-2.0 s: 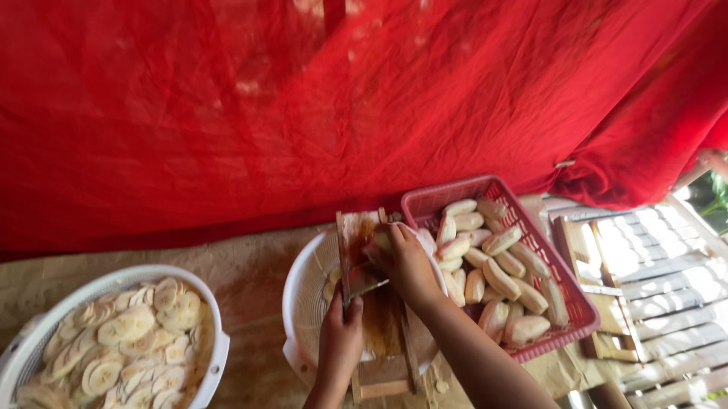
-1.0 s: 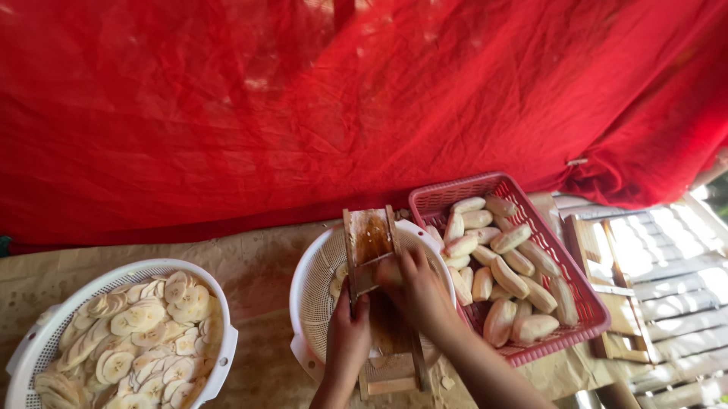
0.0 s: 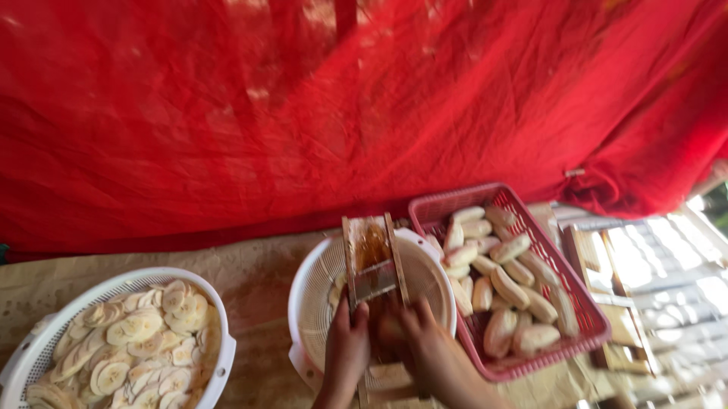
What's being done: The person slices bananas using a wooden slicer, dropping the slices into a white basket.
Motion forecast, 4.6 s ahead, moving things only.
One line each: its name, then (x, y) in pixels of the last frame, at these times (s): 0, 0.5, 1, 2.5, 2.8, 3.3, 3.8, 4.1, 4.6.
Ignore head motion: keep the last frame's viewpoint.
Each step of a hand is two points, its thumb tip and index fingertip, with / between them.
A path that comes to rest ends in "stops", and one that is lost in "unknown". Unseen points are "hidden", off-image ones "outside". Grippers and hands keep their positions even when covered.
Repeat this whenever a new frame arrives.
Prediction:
peeled banana piece: (392, 326) (396, 342) (394, 336) (384, 296) (379, 243) (380, 258) (383, 272) (391, 316) (387, 293)
right hand: (393, 340)/(392, 305) (388, 348)/(393, 321) (396, 351)/(396, 323) (392, 315)/(380, 296) (379, 257)/(380, 245) (380, 270)/(377, 259) (384, 283)/(379, 271) (395, 335)/(384, 312) (388, 310)/(383, 288)

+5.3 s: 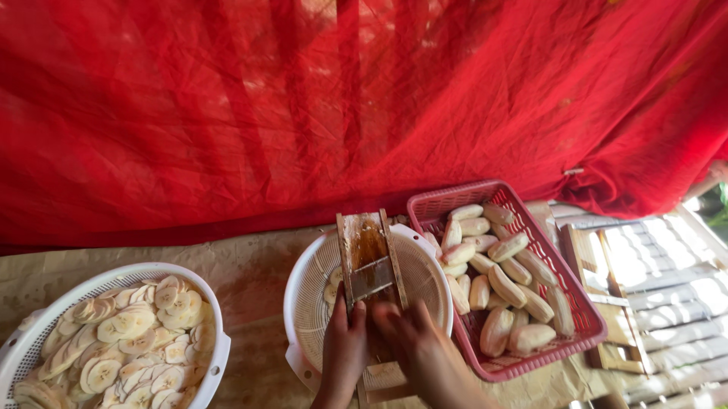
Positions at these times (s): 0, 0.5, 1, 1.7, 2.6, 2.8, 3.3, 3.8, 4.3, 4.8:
peeled banana piece: (386, 316) (389, 329) (389, 324) (382, 280) (387, 319) (380, 270) (383, 283) (385, 291) (390, 310) (391, 327)
right hand: (392, 336)/(375, 307) (390, 342)/(379, 315) (391, 337)/(382, 312) (379, 289)/(378, 276) (389, 335)/(379, 314) (379, 279)/(376, 268) (384, 296)/(377, 281) (392, 311)/(383, 292) (400, 330)/(380, 306) (398, 338)/(385, 308)

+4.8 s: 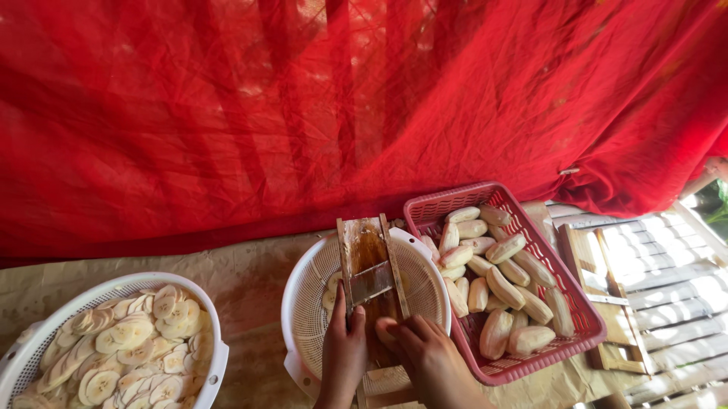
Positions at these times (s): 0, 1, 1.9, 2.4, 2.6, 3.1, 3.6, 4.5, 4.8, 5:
peeled banana piece: (386, 329) (385, 313) (371, 282) (370, 285) (370, 285) (370, 285) (387, 313) (368, 254) (380, 318) (377, 269)
right hand: (392, 340)/(378, 311) (391, 332)/(379, 311) (385, 292)/(375, 277) (403, 331)/(398, 329) (408, 341)/(395, 335) (399, 347)/(386, 342) (385, 325)/(385, 303) (370, 265)/(365, 254) (385, 331)/(379, 310) (378, 277)/(374, 265)

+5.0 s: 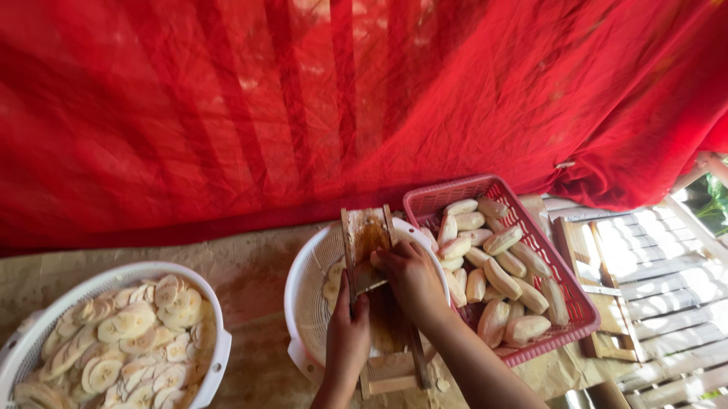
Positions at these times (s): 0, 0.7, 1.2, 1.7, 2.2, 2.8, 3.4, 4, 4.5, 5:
peeled banana piece: (379, 259) (380, 296) (376, 260) (375, 263) (374, 264) (388, 285) (379, 254) (380, 253) (380, 255) (384, 284)
right hand: (381, 265)/(376, 254) (384, 308)/(378, 290) (377, 265)/(372, 249) (392, 284)/(391, 265) (415, 267)/(414, 253) (389, 299)/(386, 282) (390, 276)/(393, 262) (394, 286)/(394, 278) (385, 267)/(378, 249) (387, 297)/(384, 280)

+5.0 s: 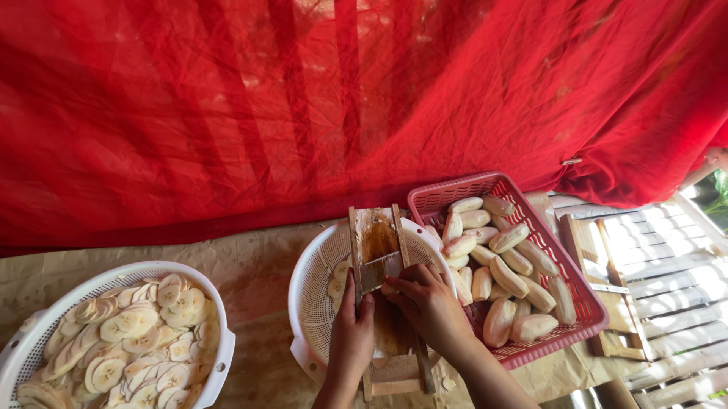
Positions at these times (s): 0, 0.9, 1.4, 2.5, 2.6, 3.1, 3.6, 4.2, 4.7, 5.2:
peeled banana piece: (389, 287) (392, 263) (392, 265) (389, 272) (388, 290) (390, 271) (393, 287) (396, 284) (388, 290) (390, 276)
right hand: (393, 301)/(389, 283) (402, 283)/(403, 276) (395, 272)/(388, 253) (388, 282)/(390, 268) (387, 298)/(387, 282) (387, 276)/(389, 263) (393, 292)/(395, 277) (394, 288)/(395, 273) (386, 292)/(390, 280) (388, 280)/(391, 276)

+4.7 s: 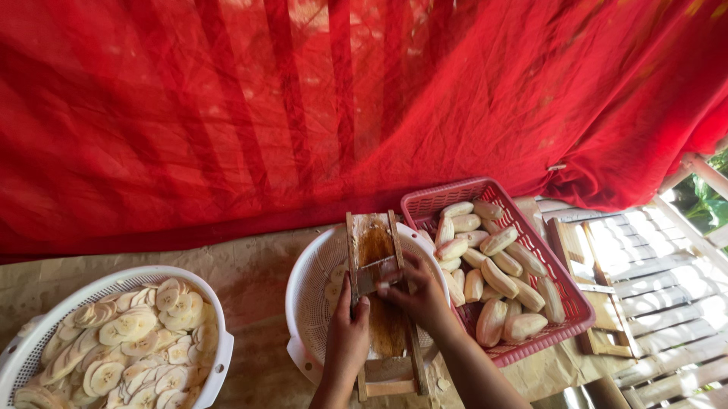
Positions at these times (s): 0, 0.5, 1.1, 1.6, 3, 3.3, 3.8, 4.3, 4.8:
peeled banana piece: (383, 287) (385, 275) (388, 268) hidden hidden hidden hidden hidden hidden
whole peeled banana: (498, 278) (498, 278) (498, 278) (498, 278) (412, 303) (414, 278) (414, 308) (398, 302) (391, 270)
right hand: (381, 290)/(385, 277) (383, 278)/(385, 274) (385, 271)/(389, 268) (386, 197)/(386, 192) (415, 293)/(394, 285) (426, 282)/(417, 256) (401, 327)/(421, 283) (383, 311)/(396, 271) (380, 281)/(397, 259)

